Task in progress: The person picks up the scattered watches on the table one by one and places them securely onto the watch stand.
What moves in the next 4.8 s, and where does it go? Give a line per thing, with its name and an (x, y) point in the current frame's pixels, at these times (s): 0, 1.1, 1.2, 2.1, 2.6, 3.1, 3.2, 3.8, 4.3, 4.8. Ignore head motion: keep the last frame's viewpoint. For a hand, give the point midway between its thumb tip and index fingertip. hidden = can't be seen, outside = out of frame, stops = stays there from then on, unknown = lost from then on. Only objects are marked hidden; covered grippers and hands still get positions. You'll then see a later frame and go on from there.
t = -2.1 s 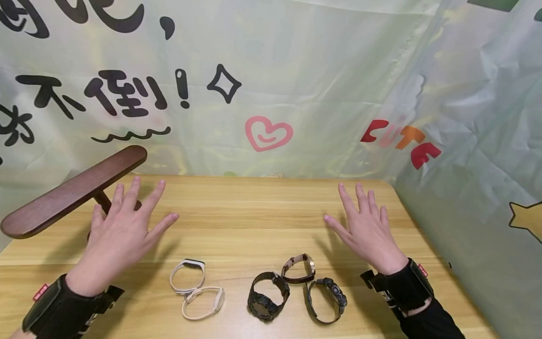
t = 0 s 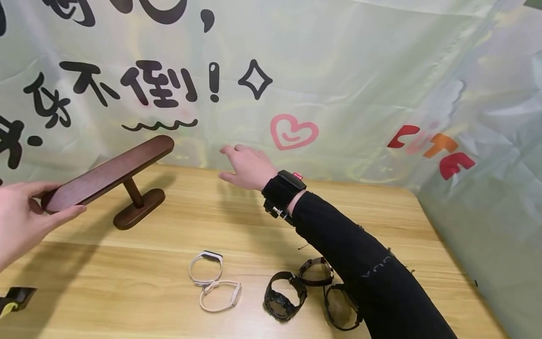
dark wooden T-shaped watch stand: hidden (171, 174) (175, 174) (221, 170) (241, 170) (265, 173) (268, 174) (284, 180) stops
right hand: (224, 163) (228, 155) (229, 155) (267, 165) (287, 166) (314, 172) (318, 173) (337, 182) stops

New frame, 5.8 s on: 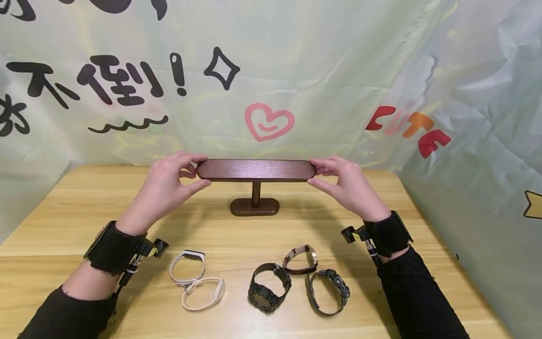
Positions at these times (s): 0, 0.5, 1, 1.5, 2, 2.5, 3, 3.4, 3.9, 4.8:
white fitness band with black screen: (187, 266) (187, 266) (187, 266) (187, 266) (187, 266) (191, 265) (191, 265) (191, 259) (191, 253) (197, 224)
left hand: (211, 171) (211, 171) (201, 186) (205, 240) (202, 255) (201, 263) (200, 264) (200, 260) (197, 260) (201, 226)
right hand: (314, 173) (314, 173) (323, 169) (309, 199) (294, 224) (285, 235) (277, 244) stops

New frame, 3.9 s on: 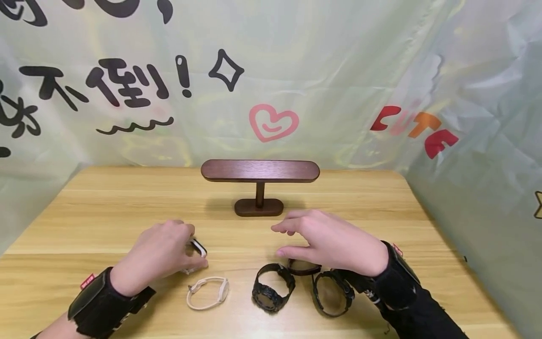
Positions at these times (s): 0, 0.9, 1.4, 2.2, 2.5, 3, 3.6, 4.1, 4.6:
white fitness band with black screen: (196, 252) (201, 224) (205, 217) (236, 215) (251, 211) (260, 211) (265, 209) stops
left hand: (202, 259) (206, 226) (213, 219) (247, 216) (261, 214) (263, 214) (254, 212) (257, 216) (258, 219)
right hand: (279, 244) (280, 242) (279, 240) (271, 241) (269, 233) (276, 229) (286, 211) (287, 206) (279, 210)

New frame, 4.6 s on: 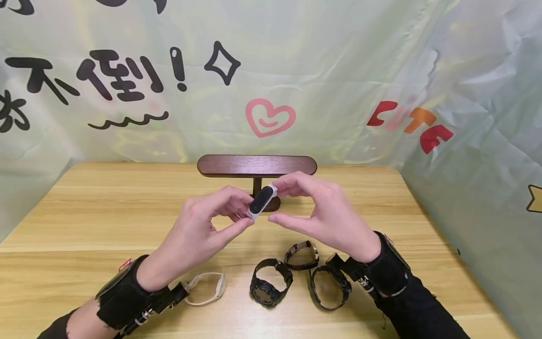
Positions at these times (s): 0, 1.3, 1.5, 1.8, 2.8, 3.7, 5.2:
white fitness band with black screen: (263, 201) (267, 207) (268, 205) (274, 199) (309, 173) (325, 167) (295, 167)
left hand: (256, 214) (264, 224) (263, 222) (251, 207) (212, 172) (208, 171) (208, 171)
right hand: (277, 206) (269, 209) (270, 208) (278, 202) (313, 176) (328, 169) (298, 170)

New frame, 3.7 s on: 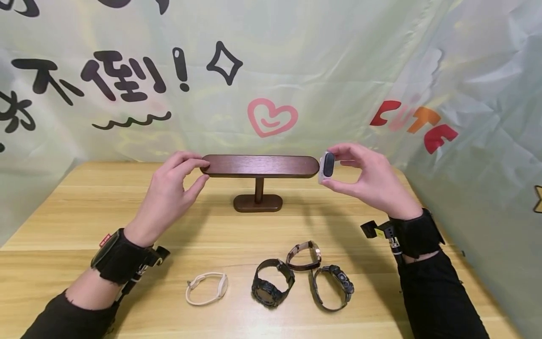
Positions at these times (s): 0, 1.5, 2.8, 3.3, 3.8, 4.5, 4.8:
white fitness band with black screen: (327, 167) (296, 167) (270, 167) stops
right hand: (330, 169) (300, 170) (272, 170) (271, 170) (270, 170) (291, 166) (306, 181)

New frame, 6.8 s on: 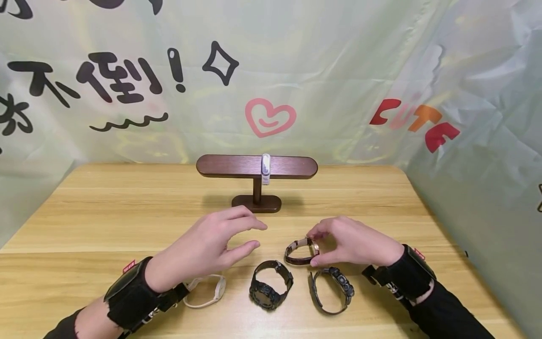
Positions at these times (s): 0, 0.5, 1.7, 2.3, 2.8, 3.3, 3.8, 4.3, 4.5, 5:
brown leather watch with white dial: (302, 251) (302, 250) (285, 234) (283, 230) (277, 229) (273, 225) (268, 223) stops
left hand: (267, 240) (267, 240) (276, 247) (274, 242) (273, 235) (273, 231) (270, 228) (272, 226) stops
right hand: (313, 253) (313, 252) (297, 238) (287, 234) (279, 232) (273, 230) (274, 227) stops

